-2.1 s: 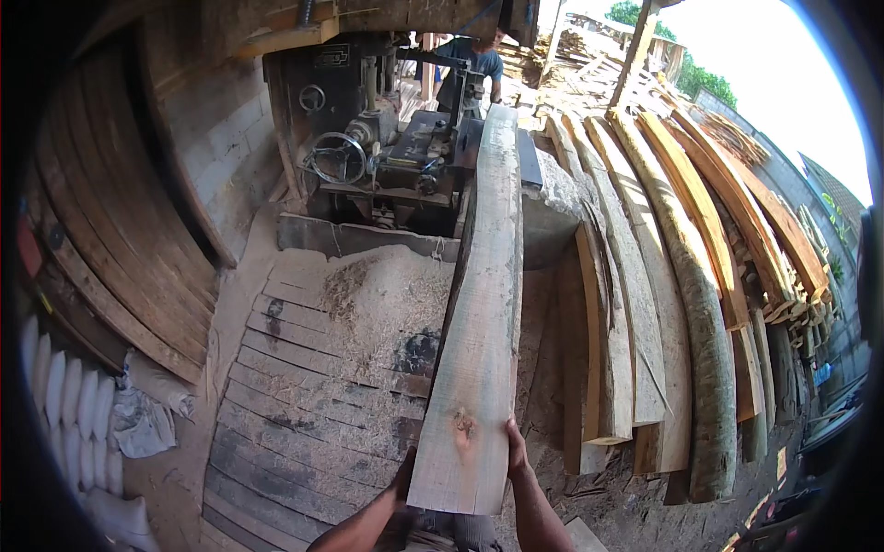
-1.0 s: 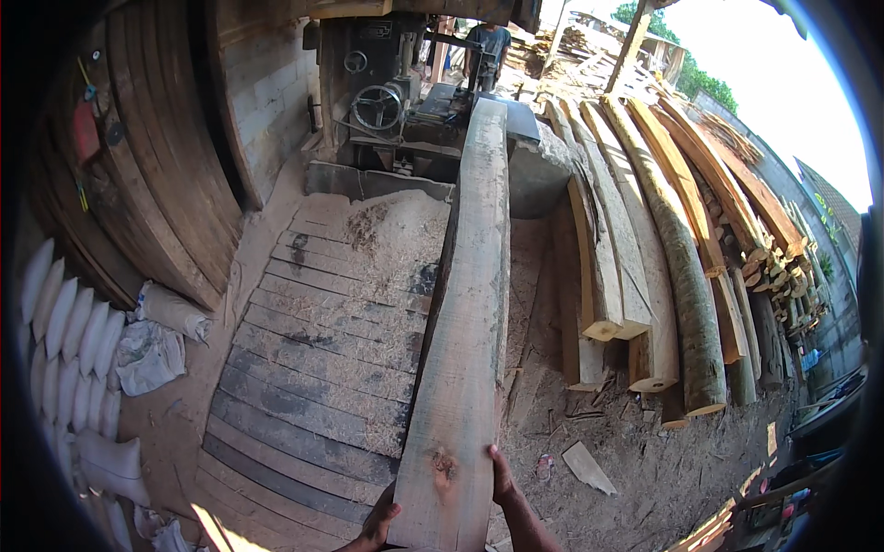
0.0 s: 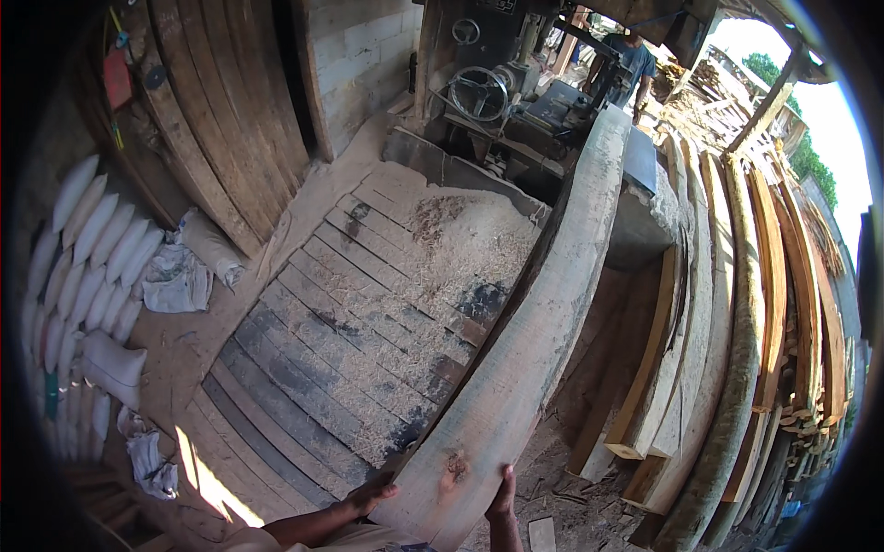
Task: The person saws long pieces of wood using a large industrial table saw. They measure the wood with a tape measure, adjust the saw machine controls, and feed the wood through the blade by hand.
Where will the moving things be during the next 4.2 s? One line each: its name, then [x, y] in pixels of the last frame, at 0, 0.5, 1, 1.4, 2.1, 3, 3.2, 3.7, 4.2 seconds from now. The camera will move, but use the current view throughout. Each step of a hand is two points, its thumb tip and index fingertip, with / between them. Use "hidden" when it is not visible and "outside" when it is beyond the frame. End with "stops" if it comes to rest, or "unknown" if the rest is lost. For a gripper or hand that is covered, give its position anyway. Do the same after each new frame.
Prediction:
thick wooden slab with knot: [546, 317] [569, 284] [580, 247] [588, 221] [601, 174] [611, 139] [656, 263] stops
left hand: [393, 488]/[403, 478] [447, 426]/[451, 420] [498, 333]/[493, 338] [538, 258]/[531, 268] [578, 169]/[568, 162] [568, 164]/[559, 163] [566, 159]/[557, 159] [530, 170]/[521, 172] [581, 166]/[578, 186]
right hand: [510, 469]/[489, 456] [561, 388]/[534, 384] [590, 300]/[564, 309] [608, 246]/[585, 258] [617, 209]/[611, 212] [625, 152]/[622, 147] [631, 170]/[628, 170] [634, 238]/[631, 241] [633, 222]/[635, 223]

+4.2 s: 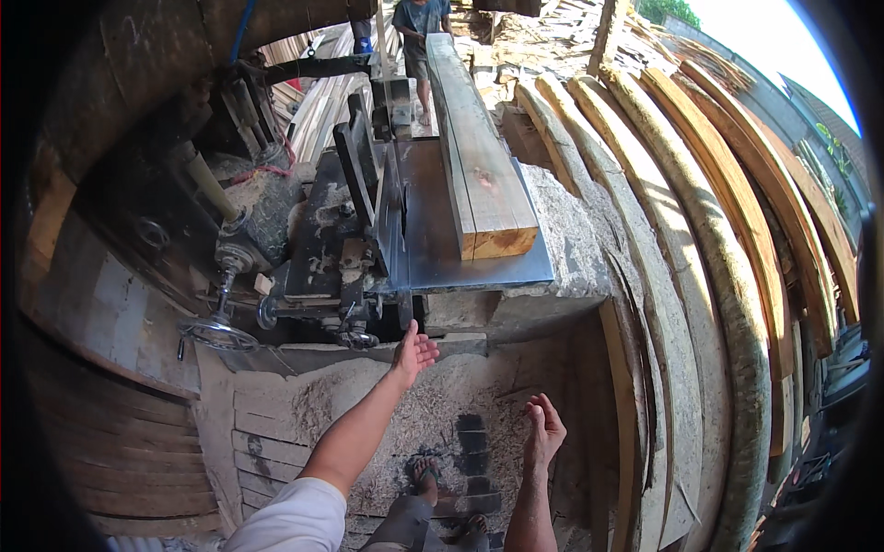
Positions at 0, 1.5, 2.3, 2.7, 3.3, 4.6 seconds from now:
thin gray wooden plank: hidden [513, 323] [513, 323] [513, 323] [496, 441] [466, 324]
yellow tape measure strip: hidden hidden hidden hidden [554, 487] [486, 246]
small metal fence handwheel: [358, 339] [356, 320] [347, 347] stops
left hand: [412, 322]/[428, 338] [381, 339]/[367, 333] [344, 469]/[340, 470] [461, 505]/[456, 496] [473, 514]/[440, 493] [510, 456]/[501, 445]
right hand: [534, 407]/[540, 395] [478, 527]/[472, 536] [77, 156]/[87, 135] [751, 109]/[745, 132] [673, 503]/[679, 501] [684, 425]/[689, 436]

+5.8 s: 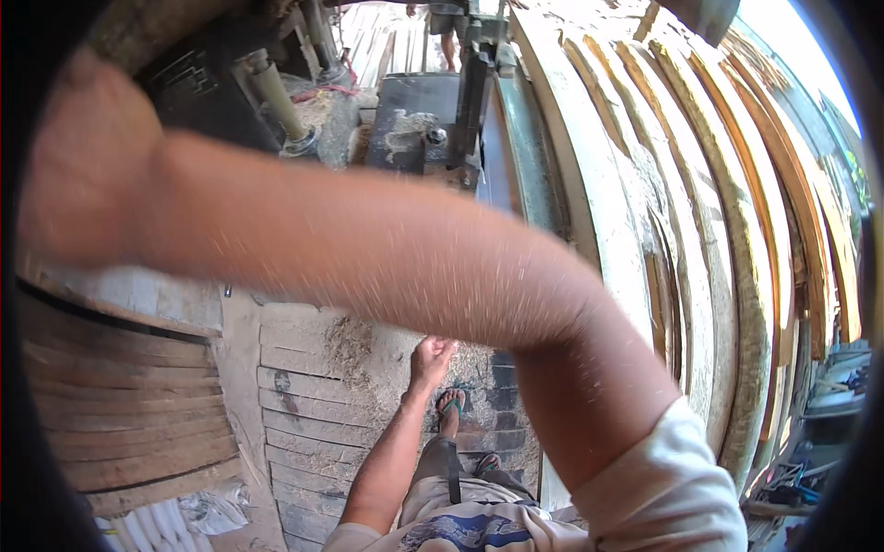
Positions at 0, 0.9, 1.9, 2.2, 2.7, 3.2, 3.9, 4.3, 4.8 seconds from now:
thin gray wooden plank: [532, 166] [532, 166] [532, 166] [532, 166] [532, 166] [532, 166] [532, 166] [532, 166] [580, 488]
small metal fence handwheel: hidden [420, 271] [434, 259] [433, 270] [404, 274] [398, 271] [404, 268] stops
black metal saw fence: [467, 124] [467, 124] [467, 124] [467, 124] [467, 124] [417, 160] [432, 161] stops
left hand: [457, 346]/[446, 339] [384, 263]/[392, 265] [406, 254]/[431, 255] [421, 255]/[423, 260] [386, 264]/[386, 271] [422, 274]/[405, 267] [386, 242]/[383, 253] [416, 260]/[406, 251] [523, 458]/[511, 451]
right hand: [49, 224]/[61, 189] [436, 260]/[439, 262] [481, 393]/[476, 396] [489, 388]/[483, 392] [487, 274]/[479, 276] [442, 277]/[448, 293] [398, 272]/[414, 274] [497, 394]/[502, 381] [537, 468]/[560, 439]

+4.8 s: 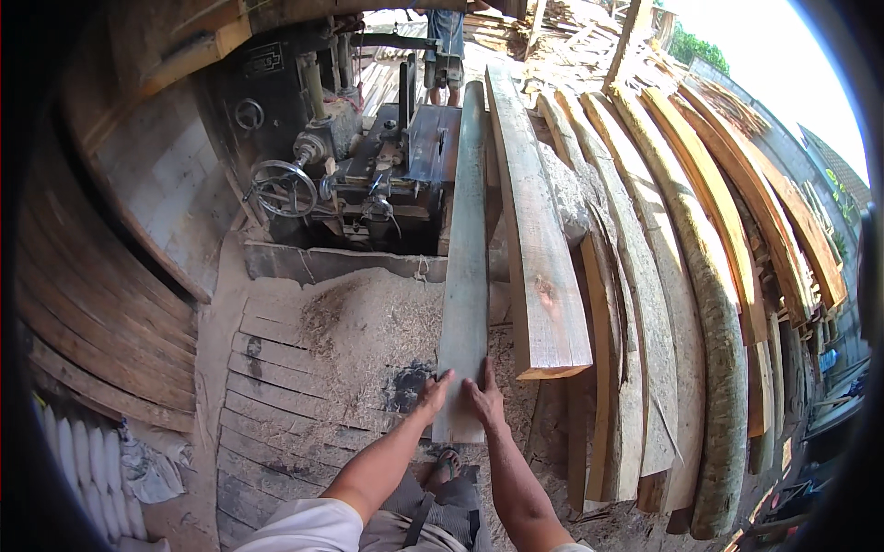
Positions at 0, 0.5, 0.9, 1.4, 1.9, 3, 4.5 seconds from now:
thin gray wooden plank: [467, 262] [450, 383] [408, 486] [400, 444] [414, 372] [442, 198] hidden
left hand: [454, 370]/[447, 379] outside outside outside outside [411, 211]/[403, 223] [367, 205]/[381, 212]
right hand: [468, 380]/[493, 356] [456, 530]/[470, 511] outside outside [413, 478]/[427, 460] [440, 250]/[446, 257] [420, 192]/[419, 196]

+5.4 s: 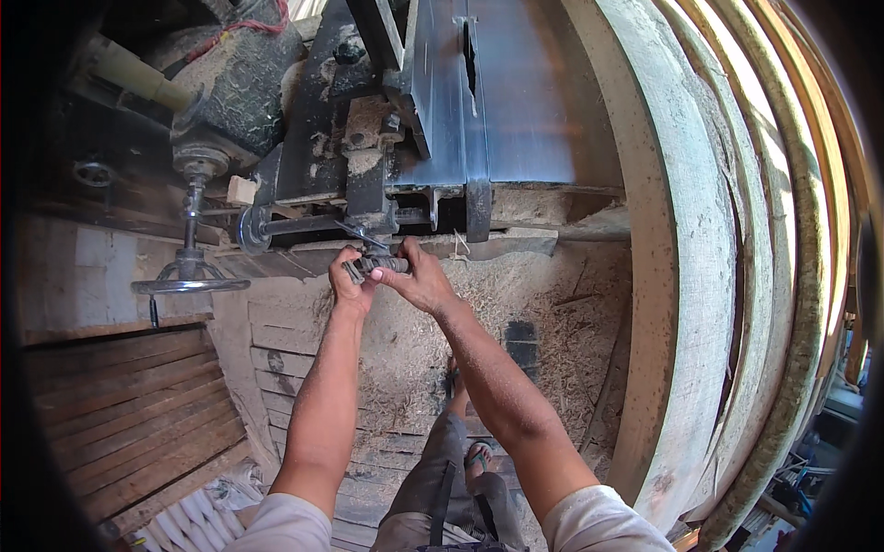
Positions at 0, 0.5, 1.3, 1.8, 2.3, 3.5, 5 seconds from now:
thick wooden slab with knot: [677, 248] [677, 248] [671, 261] [616, 406] [520, 535] outside outside
black metal saw fence: [403, 103] [407, 95] [403, 50] stops
left hand: [353, 251]/[355, 255] [335, 236]/[344, 245] [564, 445]/[558, 448] [526, 526]/[545, 504] outside outside outside
right hand: [372, 275]/[402, 261] [367, 271]/[406, 257] [694, 457]/[665, 444] [570, 513]/[558, 476] outside outside outside/[511, 551]

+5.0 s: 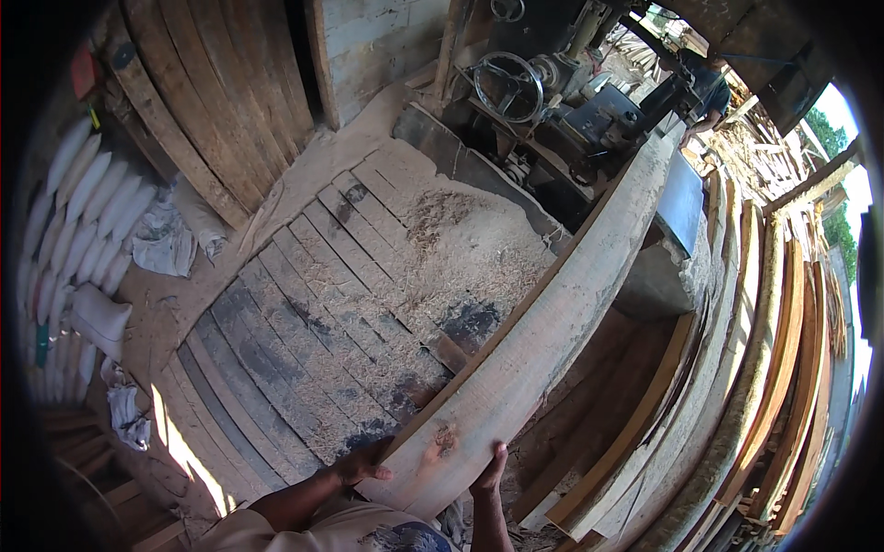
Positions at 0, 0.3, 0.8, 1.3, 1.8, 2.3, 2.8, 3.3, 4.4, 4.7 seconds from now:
thick wooden slab with knot: [569, 310] [604, 248] [642, 187] [655, 155] [656, 163] [673, 151] [673, 151] [674, 222] [683, 80] [683, 80]
narrow sawn wooden beam: hidden hidden hidden hidden hidden hidden hidden hidden [601, 99] [579, 117]
right hand: [502, 447]/[485, 430] [547, 390]/[523, 381] [614, 301]/[586, 300] [618, 281]/[617, 285] [649, 208]/[644, 215] [622, 279]/[618, 281] [639, 277]/[637, 276] [594, 382]/[593, 378] outside outside

